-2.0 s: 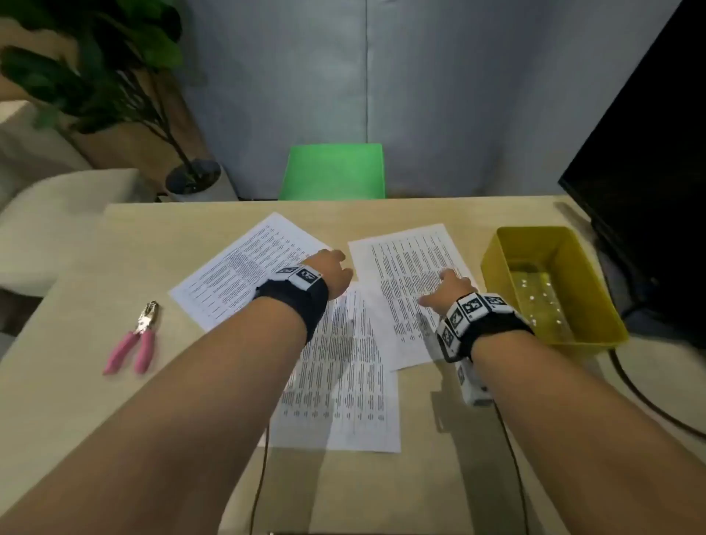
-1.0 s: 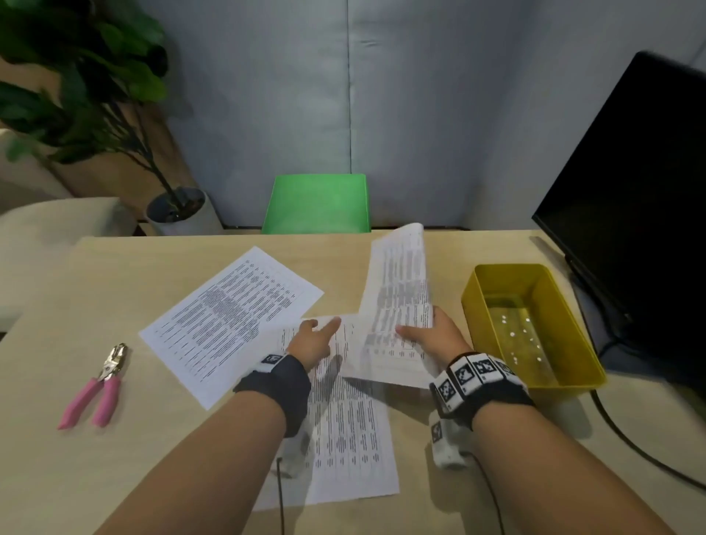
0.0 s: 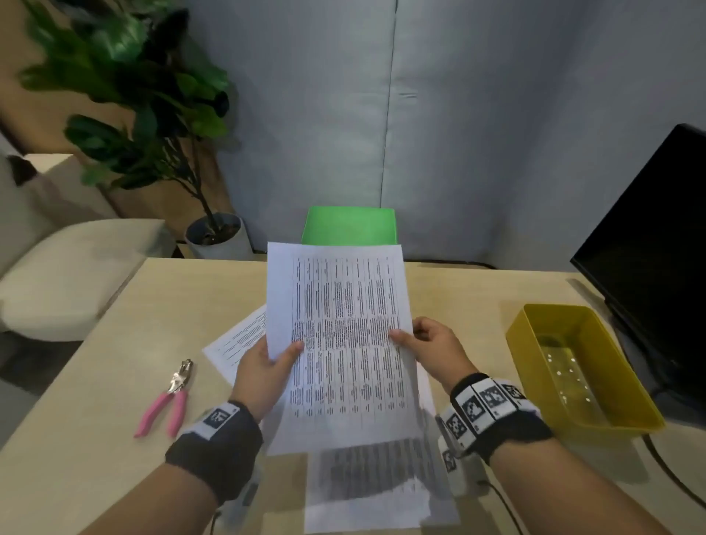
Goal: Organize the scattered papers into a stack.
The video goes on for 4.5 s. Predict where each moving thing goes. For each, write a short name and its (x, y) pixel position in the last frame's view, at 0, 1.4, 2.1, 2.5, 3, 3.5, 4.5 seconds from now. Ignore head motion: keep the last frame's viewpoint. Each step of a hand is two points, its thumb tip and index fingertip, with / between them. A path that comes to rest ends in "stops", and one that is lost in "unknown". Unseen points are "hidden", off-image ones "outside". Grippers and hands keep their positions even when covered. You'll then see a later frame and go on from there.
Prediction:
printed paper sheet: (342, 344) (318, 341) (344, 323) (334, 329) (267, 332) (208, 345) (248, 329)
printed paper sheet: (377, 477) (400, 334) hidden hidden hidden hidden hidden
printed paper sheet: (240, 344) (240, 344) (240, 344) (240, 344) (299, 333) (355, 322) (362, 293)
left hand: (299, 340)/(295, 333) (274, 335)/(277, 335) (297, 326)/(286, 314) (296, 344)/(299, 320) (211, 342)/(208, 326) (147, 354)/(145, 339) (196, 331)/(199, 318)
right hand: (391, 327)/(398, 337) (402, 312)/(402, 309) (387, 324)/(389, 291) (379, 320)/(373, 292) (340, 294)/(334, 322) (309, 343)/(352, 332) (309, 313)/(333, 283)

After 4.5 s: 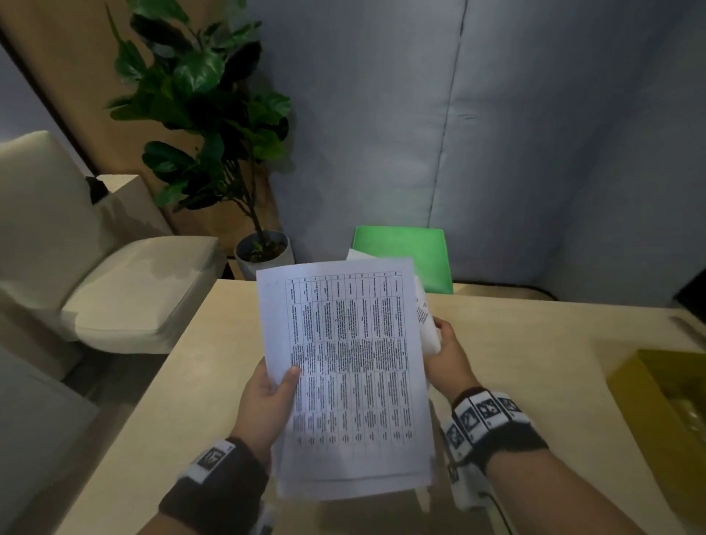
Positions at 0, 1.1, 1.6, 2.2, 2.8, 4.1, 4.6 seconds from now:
printed paper sheet: (344, 366) (495, 362) (577, 369) (530, 341) (500, 365) (488, 371) (386, 379)
left hand: (296, 368)/(296, 353) (436, 353)/(441, 333) (467, 367)/(446, 316) (471, 348)/(466, 324) (452, 375)/(433, 358) (426, 377)/(418, 362) (316, 372)/(320, 378)
right hand: (403, 350)/(424, 318) (626, 307)/(550, 326) (620, 384)/(580, 356) (590, 355)/(583, 337) (550, 374)/(561, 360) (546, 374)/(546, 364) (436, 364)/(439, 352)

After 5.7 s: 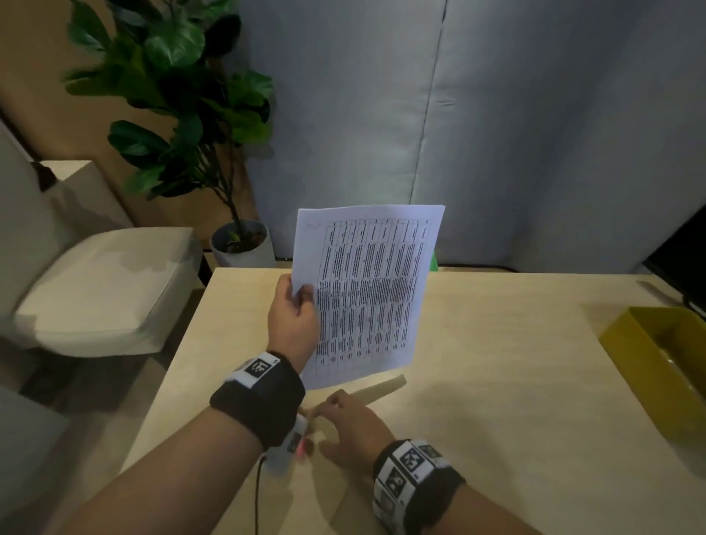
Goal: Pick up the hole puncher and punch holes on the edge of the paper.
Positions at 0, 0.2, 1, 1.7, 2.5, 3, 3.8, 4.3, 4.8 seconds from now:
printed paper sheet: (362, 291) (344, 285) (350, 284) (431, 305) (606, 328) (618, 299) (555, 283) (548, 310) (545, 301)
pink-handled hole punch: (302, 443) (296, 426) (312, 420) (509, 326) (703, 231) (671, 234) (675, 272) (633, 283) (643, 276)
left hand: (309, 283)/(311, 280) (290, 279)/(294, 273) (296, 276)/(299, 273) (379, 290)/(382, 284) (545, 298)/(551, 309) (607, 283)/(592, 274) (520, 263)/(520, 261) (505, 261)/(516, 250) (479, 284)/(486, 286)
right hand: (319, 440)/(309, 415) (299, 442)/(285, 407) (311, 439)/(298, 397) (498, 342)/(492, 295) (627, 242)/(647, 206) (612, 245)/(620, 216) (618, 270)/(623, 246) (594, 289)/(572, 261) (587, 277)/(606, 255)

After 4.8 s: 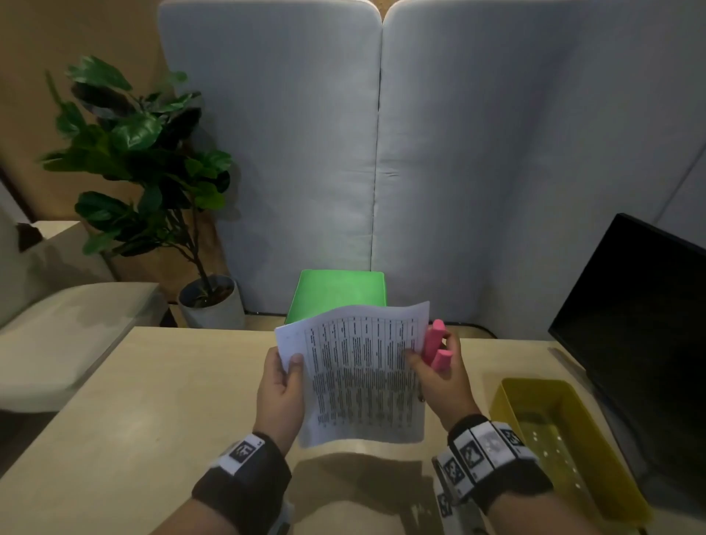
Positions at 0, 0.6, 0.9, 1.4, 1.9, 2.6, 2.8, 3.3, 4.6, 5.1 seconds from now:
printed paper sheet: (359, 375) (366, 391) (364, 406) (350, 402) (359, 436) (355, 434) (356, 437) (357, 440) (343, 463) (352, 463)
pink-handled hole punch: (435, 353) (443, 369) (459, 355) (433, 322) (408, 351) (396, 329) (401, 330) (406, 328) (380, 314) (382, 314)
left hand: (297, 356)/(302, 358) (310, 373)/(316, 377) (306, 371)/(314, 379) (301, 368)/(310, 370) (308, 385)/(317, 383) (313, 382)/(321, 382) (314, 384)/(322, 386) (315, 388)/(324, 388) (313, 400)/(315, 412) (322, 403)/(330, 406)
right hand: (406, 351)/(421, 330) (417, 368)/(435, 346) (448, 334)/(455, 322) (428, 302)/(428, 289) (394, 314)/(414, 311) (384, 298)/(402, 299) (386, 297)/(420, 293) (411, 297)/(416, 299) (396, 292)/(394, 265) (398, 302)/(392, 266)

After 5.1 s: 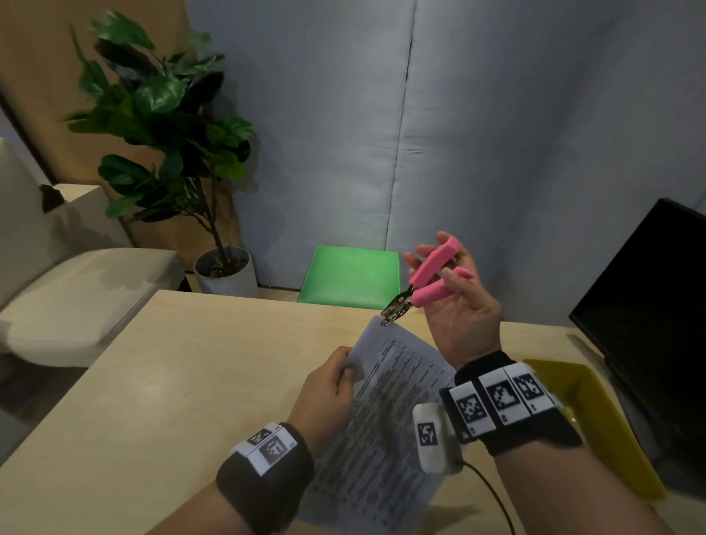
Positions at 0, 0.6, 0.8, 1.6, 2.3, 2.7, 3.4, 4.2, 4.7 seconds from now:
printed paper sheet: (381, 425) (376, 429) (372, 437) (376, 426) (365, 453) (368, 459) (359, 485) (363, 463) (366, 464)
pink-handled hole punch: (425, 282) (409, 299) (410, 307) (409, 299) (427, 337) (431, 338) (428, 366) (440, 360) (448, 361)
left hand: (352, 368)/(360, 371) (352, 373)/(350, 388) (357, 375)/(355, 385) (364, 367)/(368, 361) (373, 391)/(372, 400) (381, 393)/(379, 401) (376, 416)/(371, 422) (352, 391)/(356, 393) (343, 386)/(351, 386)
right hand: (447, 269)/(434, 236) (423, 266)/(418, 258) (429, 278)/(423, 267) (426, 271)/(422, 258) (427, 312)/(435, 307) (430, 315)/(440, 312) (431, 347)/(440, 344) (438, 338)/(446, 329) (447, 337)/(454, 331)

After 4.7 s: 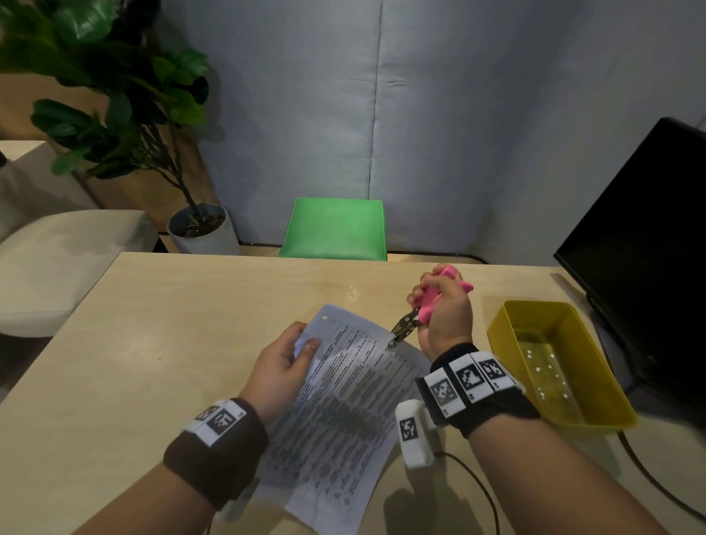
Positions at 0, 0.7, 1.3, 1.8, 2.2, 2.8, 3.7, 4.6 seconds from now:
printed paper sheet: (342, 415) (340, 415) (341, 417) (342, 412) (340, 391) (336, 388) (337, 396) (330, 372)
pink-handled hole punch: (426, 308) (417, 306) (416, 312) (430, 298) (448, 304) (454, 307) (455, 315) (453, 283)
left hand: (316, 340)/(324, 339) (315, 341)/(323, 340) (321, 344)/(327, 339) (316, 337)/(324, 332) (301, 323)/(308, 324) (292, 320)/(299, 324) (293, 325)/(300, 330) (279, 309)/(281, 316)
right hand: (425, 283)/(431, 276) (413, 280)/(423, 275) (415, 291)/(426, 284) (426, 280)/(434, 270) (443, 284)/(453, 272) (449, 284)/(461, 277) (452, 296)/(464, 286) (450, 261)/(459, 247)

